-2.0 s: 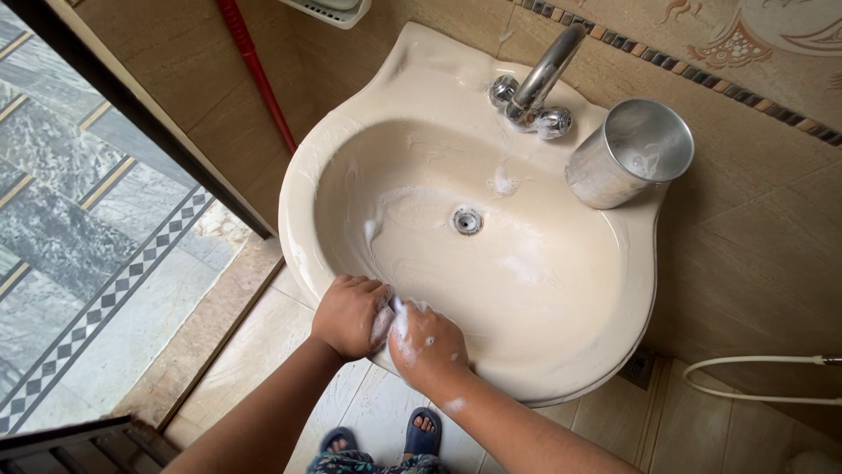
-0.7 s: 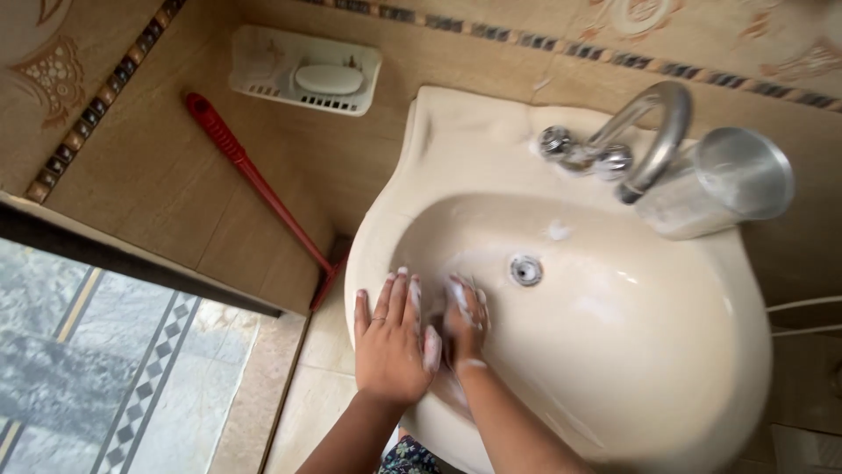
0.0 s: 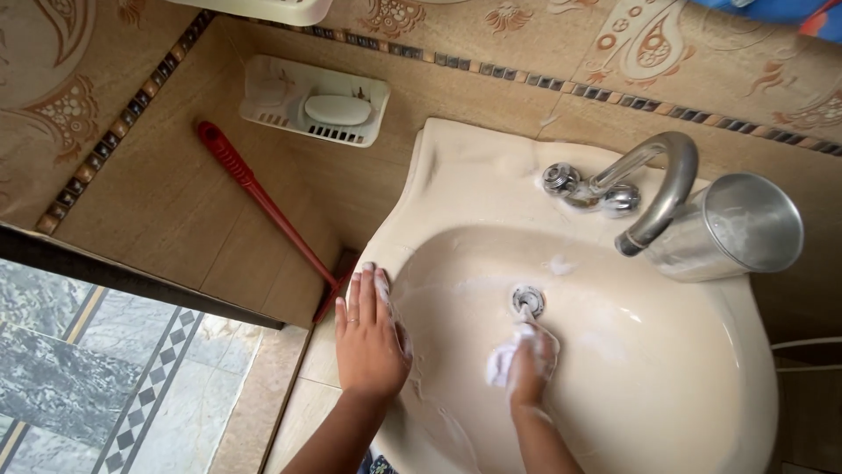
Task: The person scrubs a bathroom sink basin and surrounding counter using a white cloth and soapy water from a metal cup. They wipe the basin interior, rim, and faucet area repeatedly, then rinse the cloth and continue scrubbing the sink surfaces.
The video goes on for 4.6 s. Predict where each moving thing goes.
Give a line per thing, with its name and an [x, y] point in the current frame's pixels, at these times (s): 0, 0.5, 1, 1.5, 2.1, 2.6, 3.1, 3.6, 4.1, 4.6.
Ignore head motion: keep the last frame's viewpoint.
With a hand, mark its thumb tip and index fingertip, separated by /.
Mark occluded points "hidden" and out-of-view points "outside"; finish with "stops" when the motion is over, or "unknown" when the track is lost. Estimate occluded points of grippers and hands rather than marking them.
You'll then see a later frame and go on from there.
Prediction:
white soapy cloth: [513, 355] [456, 311] [379, 250] [422, 194] [411, 219] [407, 225] [407, 222] [412, 220] [421, 213] [409, 201]
left hand: [394, 327]/[375, 272] [401, 295]/[369, 257] [380, 267]/[345, 248] [389, 273]/[351, 248] [396, 284]/[353, 252] [395, 296]/[351, 260] [393, 298]/[351, 257] [395, 299]/[351, 251] [393, 293]/[362, 241] [390, 279]/[377, 213]
right hand: [513, 345]/[520, 321] [401, 299]/[406, 274] [364, 284]/[354, 249] [365, 214]/[372, 213] [359, 234]/[361, 227] [359, 240]/[365, 231] [360, 239]/[367, 232] [363, 239]/[367, 230] [372, 231]/[375, 218] [419, 189]/[424, 185]

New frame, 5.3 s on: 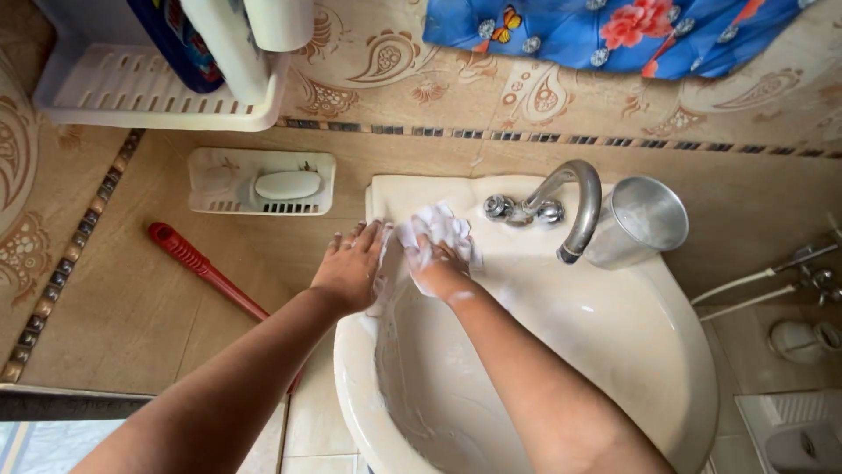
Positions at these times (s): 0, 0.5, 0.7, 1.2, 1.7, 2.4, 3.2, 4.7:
white soapy cloth: [439, 233] [412, 251] [434, 233] [429, 244] [459, 196] [480, 192] [462, 195] [416, 208]
left hand: [378, 278]/[383, 227] [363, 266]/[382, 220] [367, 261]/[382, 219] [393, 275]/[389, 207] [414, 286]/[398, 204] [400, 281]/[404, 196] [399, 285]/[402, 194] [391, 272]/[394, 195]
right hand: [407, 251]/[417, 224] [388, 282]/[397, 255] [397, 257]/[415, 236] [433, 259]/[416, 246] [433, 213]/[454, 183] [463, 224]/[467, 199] [449, 234]/[455, 197] [412, 252]/[409, 241]

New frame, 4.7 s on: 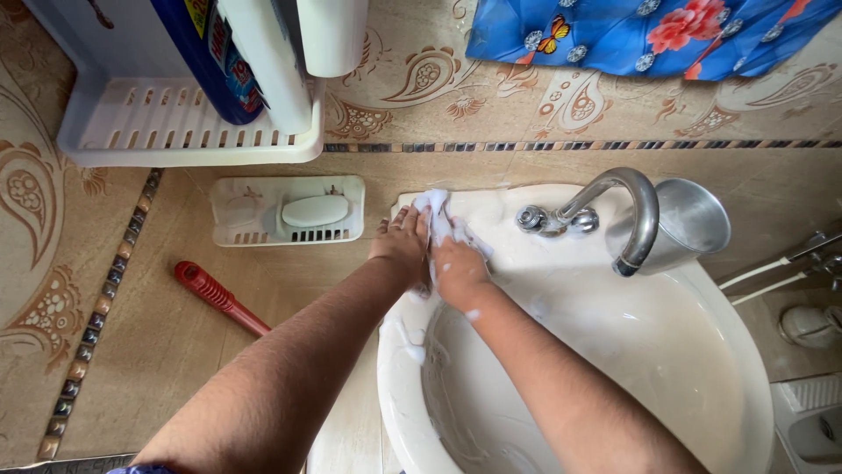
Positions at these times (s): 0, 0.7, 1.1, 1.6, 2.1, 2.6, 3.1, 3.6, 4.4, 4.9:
white soapy cloth: [442, 219] [472, 227] [466, 228] [467, 229] [467, 224] [465, 225] [463, 226] [462, 228] [424, 267] [410, 295]
left hand: [425, 289]/[422, 208] [428, 288]/[421, 212] [426, 287]/[419, 212] [425, 282]/[423, 220] [428, 286]/[425, 242] [417, 295]/[426, 249] [416, 303]/[425, 245] [417, 296]/[427, 249] [410, 298]/[385, 242] [404, 285]/[400, 285]
right hand: [441, 266]/[436, 253] [435, 288]/[457, 235] [427, 291]/[450, 242] [434, 293]/[452, 246] [431, 291]/[444, 221] [430, 283]/[445, 219] [425, 282]/[442, 224] [419, 285]/[443, 224] [417, 312]/[413, 294] [374, 333]/[386, 328]

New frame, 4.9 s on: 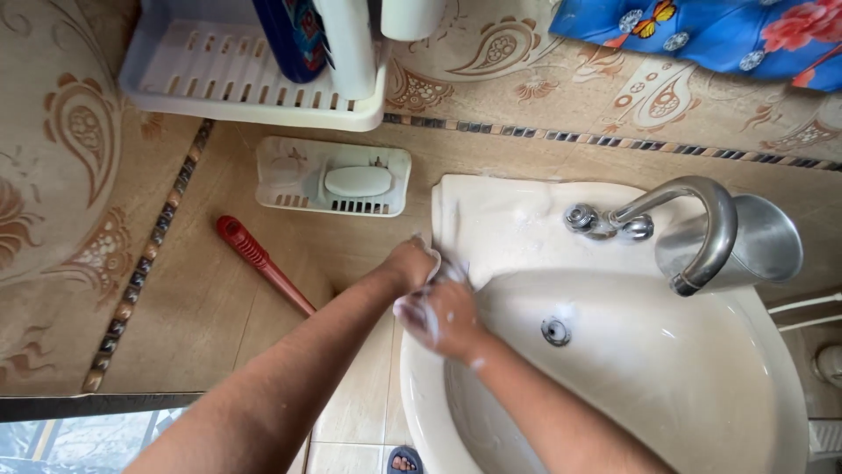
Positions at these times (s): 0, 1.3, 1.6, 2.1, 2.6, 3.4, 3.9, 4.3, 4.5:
white soapy cloth: [439, 279] [443, 296] [437, 288] [440, 290] [432, 298] [437, 327] [443, 275] [439, 293] [438, 279]
left hand: [431, 266]/[426, 265] [415, 290]/[414, 280] [411, 293]/[396, 271] [419, 292]/[406, 279] [418, 297]/[406, 284] [427, 330]/[415, 315] [425, 289]/[419, 265] [424, 317]/[412, 280] [427, 295]/[417, 266]
right hand: [399, 312]/[410, 309] [434, 322]/[433, 305] [429, 299]/[449, 296] [429, 284]/[451, 287] [432, 287]/[452, 281] [436, 319]/[457, 314] [440, 270]/[441, 268] [437, 294]/[459, 305] [446, 272]/[463, 284]

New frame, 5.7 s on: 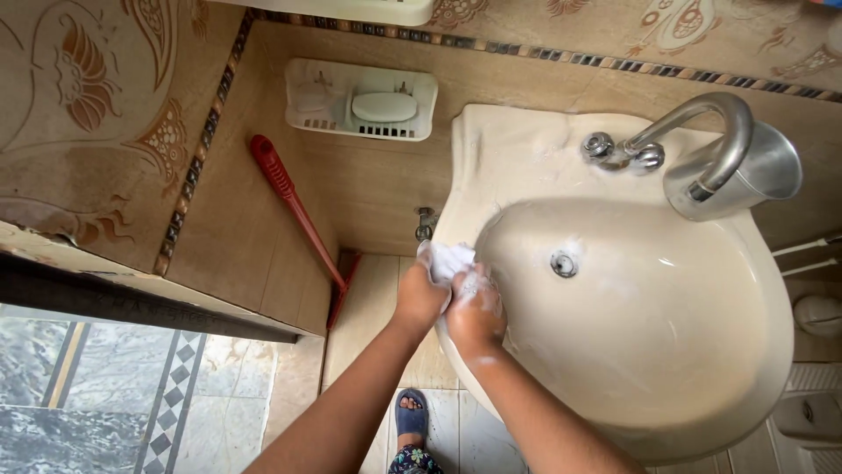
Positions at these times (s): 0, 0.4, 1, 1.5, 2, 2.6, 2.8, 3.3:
white soapy cloth: [450, 261] [444, 261] [459, 266] [456, 250] [480, 308] [494, 362] [492, 354] [488, 353]
left hand: [441, 281]/[425, 247] [438, 278]/[418, 240] [468, 281]/[427, 235] [457, 264]/[428, 227] [482, 321]/[451, 270] [487, 311]/[449, 264] [481, 309]/[442, 261] [479, 307]/[441, 259]
right hand: [459, 278]/[464, 270] [451, 281]/[462, 272] [476, 294]/[473, 284] [472, 277]/[459, 270] [496, 355]/[496, 326] [489, 375]/[494, 351] [487, 365]/[492, 345] [484, 363]/[489, 344]

